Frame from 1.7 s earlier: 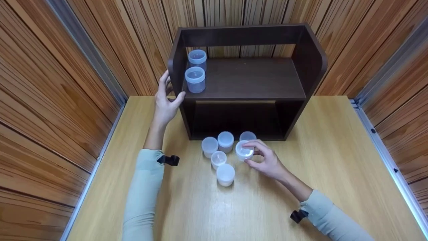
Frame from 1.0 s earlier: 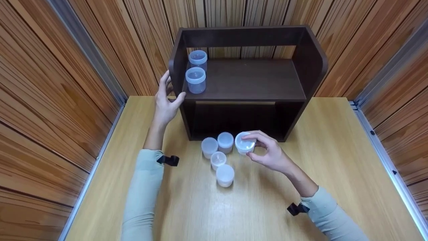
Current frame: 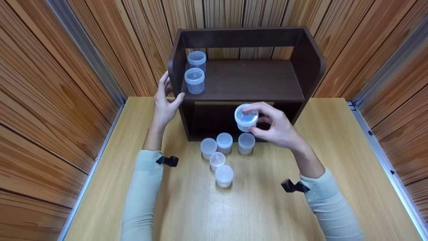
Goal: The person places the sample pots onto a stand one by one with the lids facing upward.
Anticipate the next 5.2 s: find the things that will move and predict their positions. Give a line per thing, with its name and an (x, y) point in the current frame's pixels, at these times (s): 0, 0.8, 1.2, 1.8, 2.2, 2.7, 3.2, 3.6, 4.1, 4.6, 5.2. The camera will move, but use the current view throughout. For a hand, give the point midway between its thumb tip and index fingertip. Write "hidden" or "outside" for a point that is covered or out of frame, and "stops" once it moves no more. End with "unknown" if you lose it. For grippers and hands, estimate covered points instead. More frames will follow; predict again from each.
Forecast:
short translucent sample pot: (246, 118) (243, 91) (242, 76) (234, 64) (230, 59) (225, 59) (225, 63) stops
right hand: (249, 122) (246, 92) (245, 76) (236, 63) (232, 58) (227, 58) (226, 63) stops

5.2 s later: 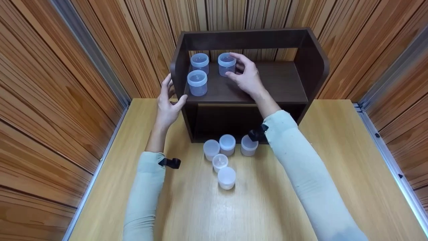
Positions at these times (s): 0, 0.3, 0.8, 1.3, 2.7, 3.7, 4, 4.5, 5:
right hand: (231, 65) (234, 66) (240, 70) (245, 80) (254, 139) (248, 156) (243, 158) (235, 160) (228, 162)

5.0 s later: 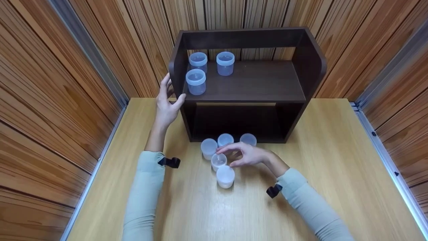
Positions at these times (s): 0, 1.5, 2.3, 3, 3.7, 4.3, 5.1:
short translucent sample pot: (219, 162) (220, 164) (228, 163) (232, 164) (245, 158) (249, 145) (253, 118)
right hand: (227, 161) (223, 167) (229, 167) (232, 167) (245, 160) (250, 148) (253, 121)

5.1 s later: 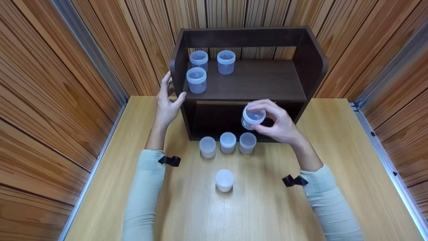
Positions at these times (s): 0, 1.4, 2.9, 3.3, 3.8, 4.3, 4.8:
short translucent sample pot: (253, 116) (232, 79) (227, 79) stops
right hand: (254, 120) (230, 79) (227, 77) (230, 78) (234, 83) (244, 92) (253, 110)

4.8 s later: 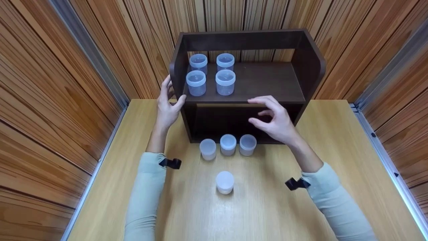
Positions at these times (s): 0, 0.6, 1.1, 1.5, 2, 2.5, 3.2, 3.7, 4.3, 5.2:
tall sample pot with frosted lid: (225, 182) (225, 182) (225, 182) (225, 182) (225, 182) (225, 182) (225, 181) (230, 171) (247, 154) (265, 111)
right hand: (252, 112) (260, 136) (254, 156) (242, 169) (230, 181) (226, 186) (227, 184) (232, 174) (248, 158) (267, 111)

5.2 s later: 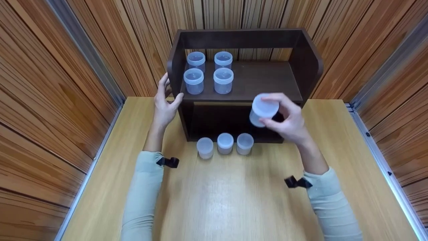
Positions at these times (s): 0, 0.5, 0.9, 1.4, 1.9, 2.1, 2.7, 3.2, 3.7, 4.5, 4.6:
tall sample pot with frosted lid: (263, 110) (265, 81) (265, 65) (256, 54) (253, 58) stops
right hand: (265, 110) (265, 79) (264, 62) (255, 51) (252, 54) (251, 56) (252, 58) (256, 57) (261, 62) (269, 84) (270, 88)

